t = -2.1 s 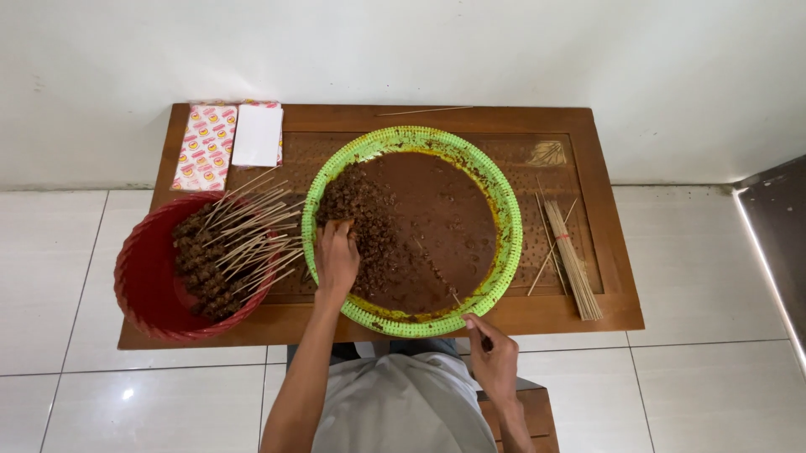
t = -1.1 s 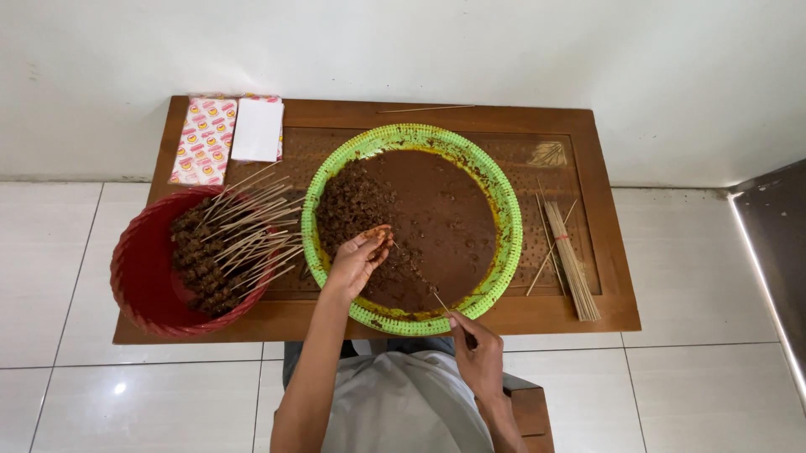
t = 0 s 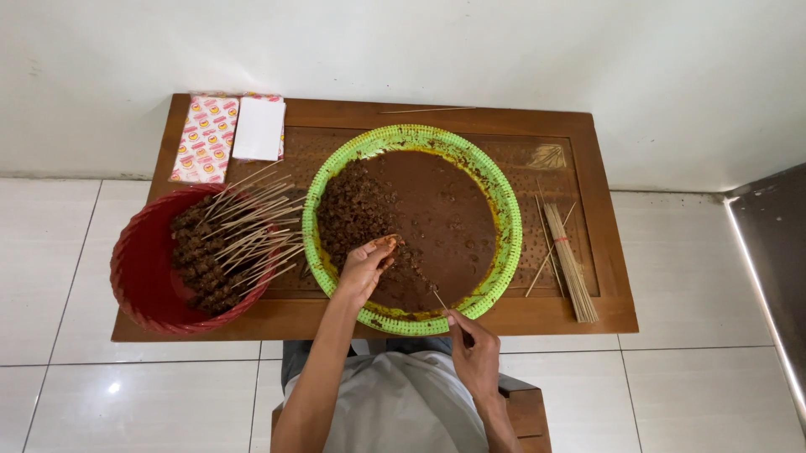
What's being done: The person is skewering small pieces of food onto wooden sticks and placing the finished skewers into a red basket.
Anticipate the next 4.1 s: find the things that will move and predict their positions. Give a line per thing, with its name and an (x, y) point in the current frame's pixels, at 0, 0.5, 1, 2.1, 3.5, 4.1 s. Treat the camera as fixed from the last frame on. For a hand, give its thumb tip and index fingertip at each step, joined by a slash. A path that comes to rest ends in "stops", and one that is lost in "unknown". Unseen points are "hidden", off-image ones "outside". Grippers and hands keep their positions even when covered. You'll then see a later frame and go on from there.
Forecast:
wooden skewer loaded with meat: (423, 276) (425, 274) (250, 268) hidden hidden hidden
left hand: (393, 245)/(395, 238) (395, 243)/(396, 239) (396, 260)/(388, 240) (384, 257)/(384, 248) stops
right hand: (449, 321)/(445, 309) (452, 316)/(447, 307) (300, 248)/(290, 246) (593, 266)/(594, 263) (538, 276)/(546, 277) (529, 286)/(534, 280)

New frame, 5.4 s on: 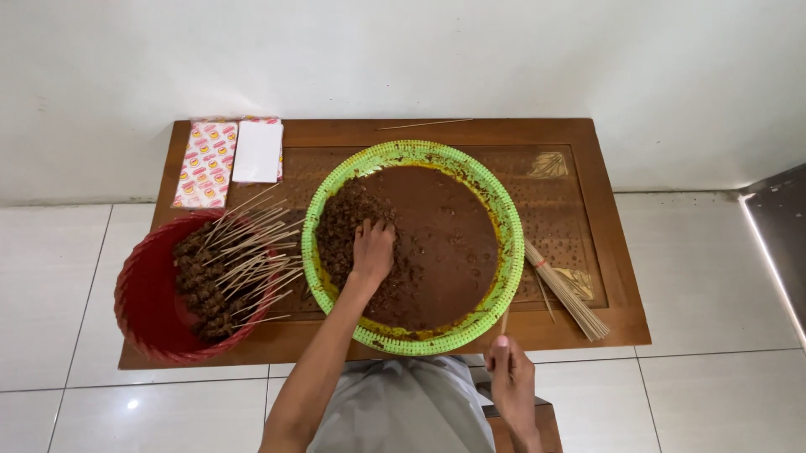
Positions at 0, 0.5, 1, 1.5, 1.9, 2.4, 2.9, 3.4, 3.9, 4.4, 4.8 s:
thin wooden skewer stick: (509, 302) (515, 299) (487, 283) (437, 299) (421, 296) (421, 298) (415, 290) (418, 295) (418, 296) (421, 304) (425, 308)
marinated meat piece: hidden hidden (382, 235) (399, 258) (393, 260) (396, 267) (405, 272) (401, 269) (392, 261) (391, 278) (394, 283)
left hand: (383, 248)/(389, 234) (388, 247)/(389, 239) (383, 247)/(383, 236) (391, 256)/(395, 252) (388, 259)/(393, 255) (394, 268)/(398, 263) (404, 279)/(410, 270) (402, 272)/(410, 267) (391, 266)/(398, 259) (393, 280)/(398, 278) (395, 287)/(398, 285)
right hand: (503, 339)/(492, 363) (514, 347)/(499, 334) (493, 341)/(483, 324) (461, 341)/(455, 320) (450, 338)/(444, 310) (453, 340)/(444, 312) (443, 328)/(435, 306) (448, 333)/(438, 312) (455, 343)/(443, 317) (469, 347)/(452, 322) (475, 348)/(455, 324)

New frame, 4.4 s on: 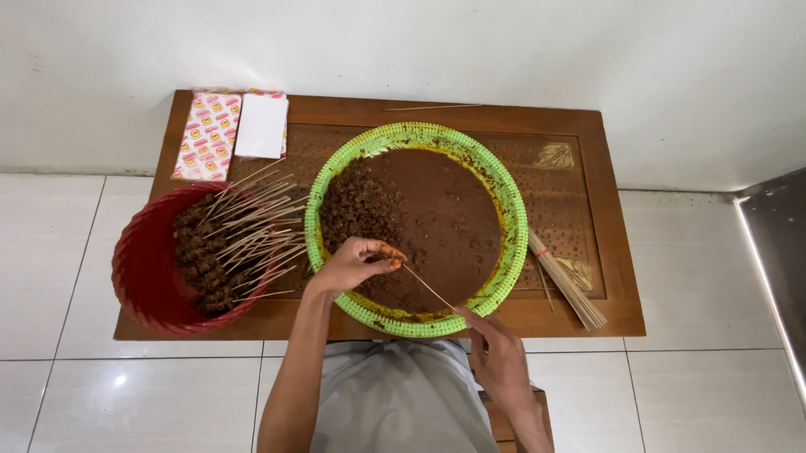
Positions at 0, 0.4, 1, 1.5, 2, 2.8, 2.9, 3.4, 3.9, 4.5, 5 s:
thin wooden skewer stick: (428, 288) (432, 292) (435, 282) (432, 284) (428, 292) (425, 269) (433, 263) (459, 273) (463, 273) (456, 277) (438, 278)
marinated meat piece: (399, 260) (401, 266) (414, 252) (408, 253) (403, 261) (436, 286) (447, 284) (471, 293) (474, 295) (469, 301) (452, 300)
marinated meat piece: hidden hidden hidden hidden hidden hidden hidden hidden (422, 264) (425, 247) (413, 245)
left hand: (402, 263)/(406, 261) (403, 269)/(405, 268) (407, 254)/(413, 246) (404, 256)/(411, 249) (405, 264)/(409, 262) (438, 288)/(441, 288) (433, 275)/(436, 273) (416, 262)/(415, 253) (423, 268)/(423, 263) (424, 251)/(430, 245) (408, 242)/(415, 237)
right hand: (473, 333)/(458, 307) (479, 334)/(461, 309) (466, 330)/(456, 306) (469, 333)/(455, 310) (469, 337)/(454, 313) (448, 304)/(450, 309) (455, 303)/(457, 303) (481, 314)/(478, 311) (485, 316)/(481, 314) (480, 323)/(476, 320) (466, 323)/(462, 320)

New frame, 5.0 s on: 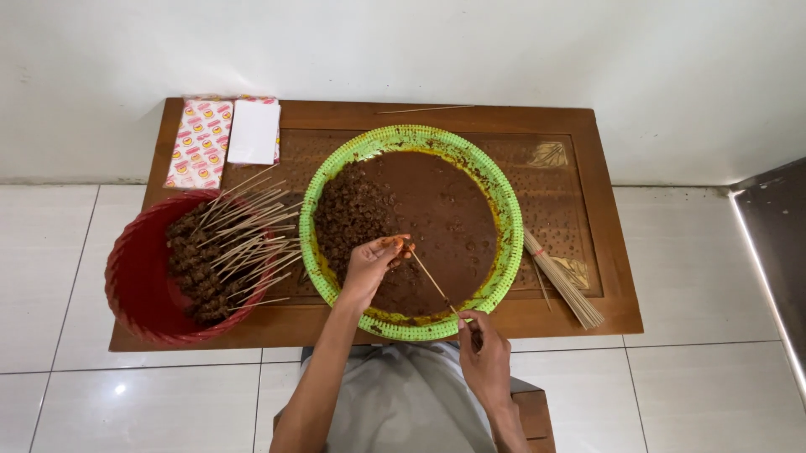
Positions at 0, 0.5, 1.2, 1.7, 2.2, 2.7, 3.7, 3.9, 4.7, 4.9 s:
thin wooden skewer stick: (432, 279) (432, 281) (431, 283) (427, 283) (421, 267) (467, 260) (427, 285) stops
marinated meat piece: (407, 247) (406, 248) (405, 252) (402, 254) (430, 277) (472, 273) (435, 297) stops
left hand: (401, 244)/(409, 238) (400, 246)/(406, 239) (404, 251)/(409, 246) (402, 257)/(406, 251) (426, 277)/(430, 275) (407, 268)/(413, 257) (397, 246)/(403, 242) (399, 248)/(402, 242) (401, 258)/(405, 250) (399, 257)/(403, 249)
right hand: (462, 324)/(458, 320) (463, 324)/(458, 320) (461, 324)/(456, 321) (454, 320)/(450, 317) (446, 306)/(443, 303) (487, 306)/(484, 301) (452, 324)/(450, 322) stops

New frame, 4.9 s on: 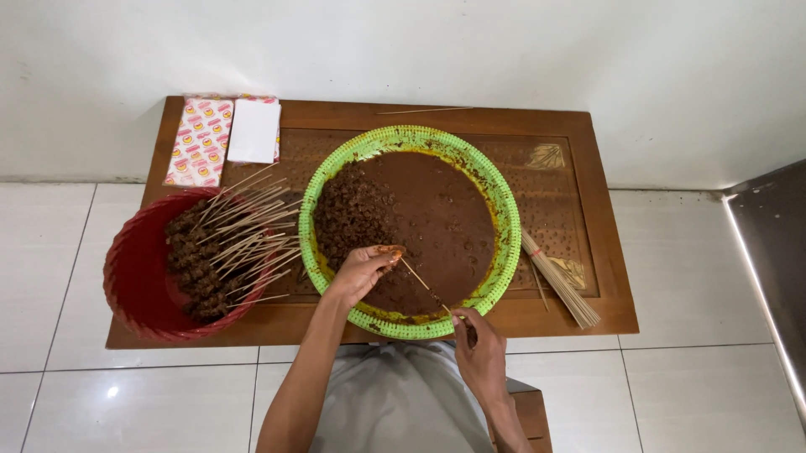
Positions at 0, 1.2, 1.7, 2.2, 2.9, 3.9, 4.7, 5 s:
thin wooden skewer stick: (423, 283) (459, 267) (461, 269) (460, 271) (459, 273) (456, 277) (452, 276) (446, 274)
marinated meat piece: (398, 254) (462, 272) (463, 276) (464, 278) (463, 281) (458, 282) (454, 281) (450, 280)
left hand: (398, 258)/(402, 250) (404, 264)/(411, 256) (394, 264)/(395, 252) (399, 264)/(410, 257) (410, 277)/(415, 269) (405, 278)/(411, 260) (382, 256)/(383, 245) (369, 240)/(375, 227)
right hand: (455, 320)/(450, 317) (480, 311)/(476, 307) (481, 314)/(479, 309) (481, 317)/(478, 311) (480, 319)/(477, 312) (478, 320)/(474, 315) (474, 319)/(470, 315) (469, 319)/(466, 315)

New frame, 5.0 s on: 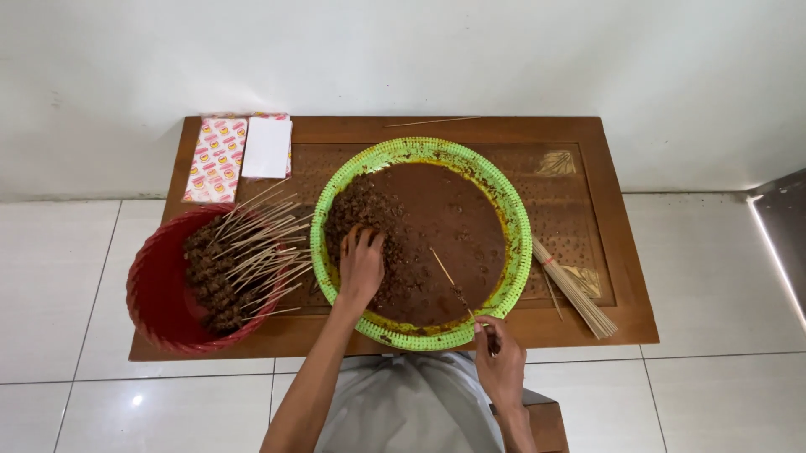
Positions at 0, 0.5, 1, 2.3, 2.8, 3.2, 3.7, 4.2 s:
thin wooden skewer stick: (453, 283) (460, 289) (444, 278) (407, 256) (406, 255) (402, 250) (414, 241) (416, 252)
marinated meat piece: hidden hidden (385, 241) (378, 229) (381, 230) (392, 237) (411, 238) (413, 250)
left hand: (376, 250)/(383, 237) (374, 258)/(383, 245) (389, 243)/(391, 239) (376, 232)/(383, 224) (377, 233)/(384, 225) (392, 240)/(394, 231) (376, 243)/(369, 229) (367, 251)/(358, 231)
right hand: (477, 329)/(474, 324) (483, 332)/(479, 328) (469, 318)/(465, 315) (445, 289)/(440, 286) (440, 288)/(437, 283) (441, 278)/(432, 276) (445, 275)/(439, 272) (449, 287)/(442, 285)

